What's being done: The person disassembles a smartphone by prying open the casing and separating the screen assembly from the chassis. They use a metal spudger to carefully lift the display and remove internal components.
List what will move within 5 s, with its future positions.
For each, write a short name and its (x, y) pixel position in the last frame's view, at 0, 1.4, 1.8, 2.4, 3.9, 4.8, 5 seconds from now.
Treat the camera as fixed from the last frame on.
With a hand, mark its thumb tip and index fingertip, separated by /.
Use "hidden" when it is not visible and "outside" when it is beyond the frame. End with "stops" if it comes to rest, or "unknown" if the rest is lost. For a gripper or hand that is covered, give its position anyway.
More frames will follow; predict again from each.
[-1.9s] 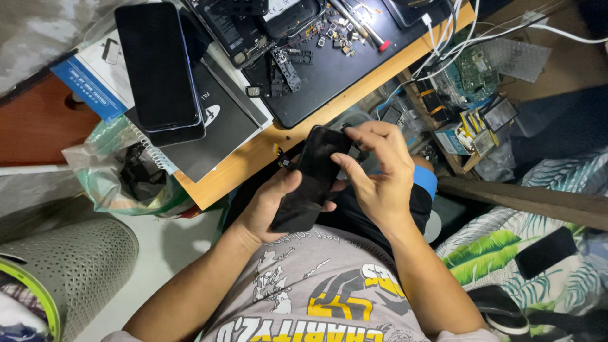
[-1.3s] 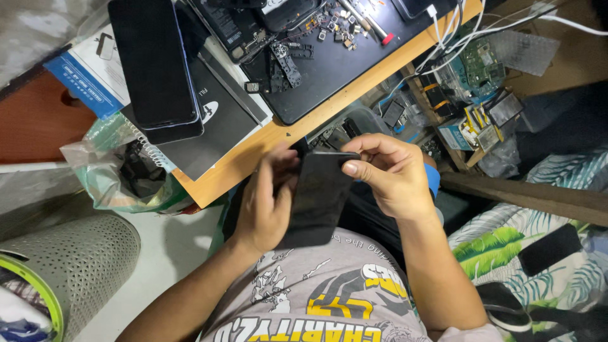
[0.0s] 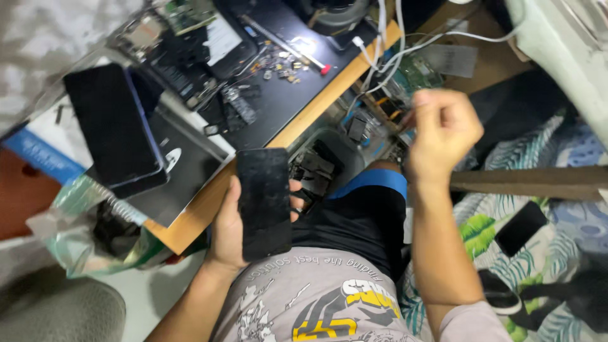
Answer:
black smartphone with cracked screen: (264, 202) (271, 199) (272, 191) (285, 198) (289, 195) stops
small bottle with dark cap and yellow band: hidden hidden (313, 208) (307, 193) (314, 187) (306, 196) (307, 197)
left hand: (231, 176)/(285, 174) (244, 180)/(289, 175) (265, 206)/(276, 172) (284, 226)/(284, 186) (283, 220)/(288, 184) (285, 216)/(287, 183) (285, 215)/(288, 184)

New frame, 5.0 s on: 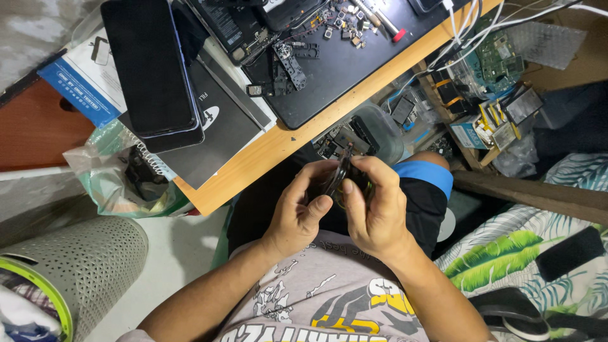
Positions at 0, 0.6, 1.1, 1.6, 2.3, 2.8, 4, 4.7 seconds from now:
black smartphone with cracked screen: (335, 178) (334, 180) (321, 188) (322, 193) (329, 187) (328, 177) (329, 182) (324, 177)
small bottle with dark cap and yellow band: (355, 185) (354, 188) (349, 184) (346, 182) (348, 185) (349, 190) (381, 158) (378, 167)
left hand: (329, 201)/(336, 165) (327, 192)/(335, 164) (312, 170)/(333, 159) (312, 169)/(337, 160) (314, 164)/(341, 160) (308, 151)/(339, 152) (304, 153)/(351, 159) (295, 146)/(343, 151)
right hand: (349, 182)/(364, 161) (349, 184)/(365, 164) (344, 185)/(353, 156) (338, 180)/(348, 155) (341, 183)/(347, 160) (343, 190)/(351, 165) (373, 154)/(386, 130) (368, 167)/(382, 144)

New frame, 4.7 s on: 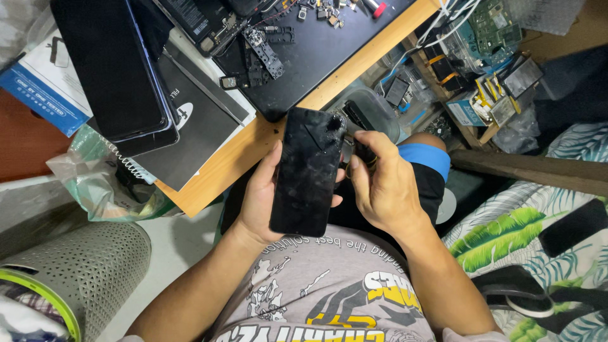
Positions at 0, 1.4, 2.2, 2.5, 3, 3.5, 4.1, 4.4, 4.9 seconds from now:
black smartphone with cracked screen: (308, 172) (304, 158) (294, 120) (295, 120) (294, 120) (295, 121) (298, 117) stops
small bottle with dark cap and yellow band: (363, 159) (358, 176) (358, 194) (358, 193) (360, 192) (368, 185) (344, 203) stops
left hand: (275, 142)/(325, 144) (269, 126)/(323, 126) (246, 109)/(301, 84) (246, 112)/(301, 84) (246, 114)/(301, 82) (247, 115)/(302, 82) (256, 113)/(302, 82) (258, 113)/(304, 83) (261, 114)/(308, 83)
right hand: (354, 159)/(365, 134) (356, 178)/(361, 151) (350, 191)/(361, 168) (351, 191)/(362, 168) (352, 187)/(365, 166) (360, 181)/(374, 160) (340, 198)/(348, 177) (338, 200)/(347, 182) (335, 201)/(343, 182)

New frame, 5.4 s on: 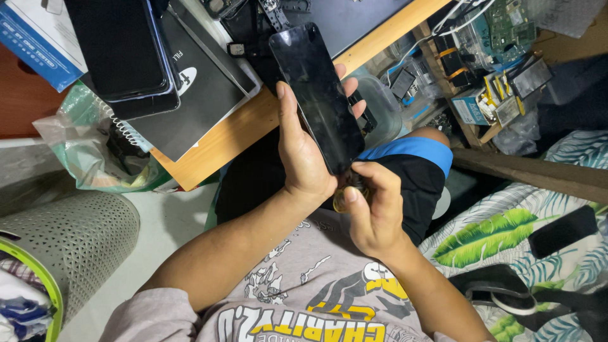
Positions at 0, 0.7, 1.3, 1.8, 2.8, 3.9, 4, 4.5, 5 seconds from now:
black smartphone with cracked screen: (317, 99) (319, 98) (319, 98) (330, 113) (339, 129) (341, 145) (341, 147) (342, 157) (339, 166)
small bottle with dark cap and yellow band: (351, 192) (355, 195) (359, 189) (383, 176) (380, 170) (397, 145) (398, 143) (406, 139) (407, 139)
left hand: (275, 88)/(325, 62) (279, 90)/(325, 64) (277, 88)/(327, 62) (288, 88)/(345, 76) (302, 92)/(360, 100) (306, 105)/(362, 120) (306, 106)/(362, 121) (312, 114)/(368, 130) (314, 127)/(369, 146)
right hand: (348, 191)/(361, 169) (343, 193)/(358, 166) (344, 188)/(363, 162) (372, 177)/(394, 150) (367, 174)/(381, 147) (381, 148)/(404, 118) (382, 148)/(406, 116) (389, 142)/(415, 113) (391, 145)/(415, 112)

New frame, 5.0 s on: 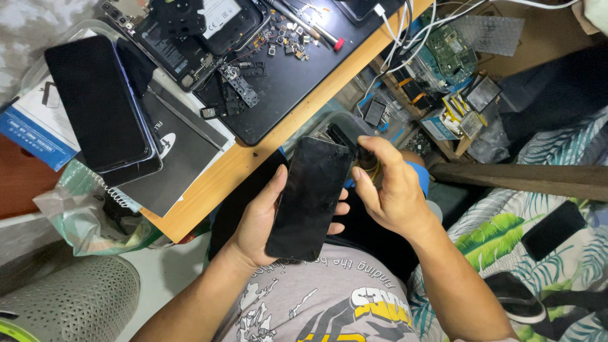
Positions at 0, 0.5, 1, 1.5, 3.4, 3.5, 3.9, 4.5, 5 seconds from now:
black smartphone with cracked screen: (309, 199) (310, 201) (315, 197) (318, 191) (286, 183) (281, 183) (276, 182) (279, 188) (283, 190)
small bottle with dark cap and yellow band: (368, 164) (361, 169) (354, 173) (354, 174) hidden hidden hidden hidden hidden
silver metal pry tool: (294, 16) (294, 16) (294, 16) (294, 16) (294, 16) (294, 16) (294, 16) outside outside
left hand: (280, 166)/(334, 175) (289, 184)/(325, 178) (299, 192)/(331, 183) (303, 196)/(328, 181) (252, 153)/(301, 155) (249, 154)/(297, 155) (242, 155)/(291, 155) (249, 162)/(295, 164) (256, 164)/(301, 166)
right hand: (356, 171)/(369, 140) (351, 178)/(360, 145) (342, 181)/(353, 146) (339, 182)/(353, 147) unknown

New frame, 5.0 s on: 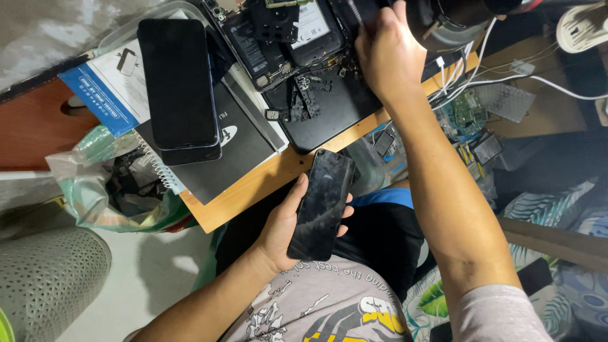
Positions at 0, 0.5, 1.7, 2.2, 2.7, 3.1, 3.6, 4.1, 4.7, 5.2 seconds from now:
black smartphone with cracked screen: (321, 205) (320, 204) (326, 215) (330, 217) (335, 220) (336, 220) (337, 224) (337, 226) stops
silver metal pry tool: (356, 13) (356, 44) (417, 187) (429, 193) (432, 198) (434, 200) (428, 217) (425, 219) (433, 205) (437, 209)
left hand: (302, 176)/(340, 186) (300, 174)/(339, 183) (304, 183)/(347, 195) (311, 186)/(351, 199) (316, 187)/(358, 204) (317, 186)/(358, 203) (318, 190)/(361, 210) (319, 192)/(360, 211) (323, 197)/(362, 211) (324, 198)/(362, 217)
right hand: (362, 32)/(374, 30) (351, 62)/(358, 51) (402, 186)/(410, 179) (400, 194)/(415, 187) (393, 194)/(410, 190) (395, 192)/(412, 189) (391, 197)/(408, 198) (388, 199)/(404, 201) (398, 199)/(412, 196) (396, 202)/(411, 200)

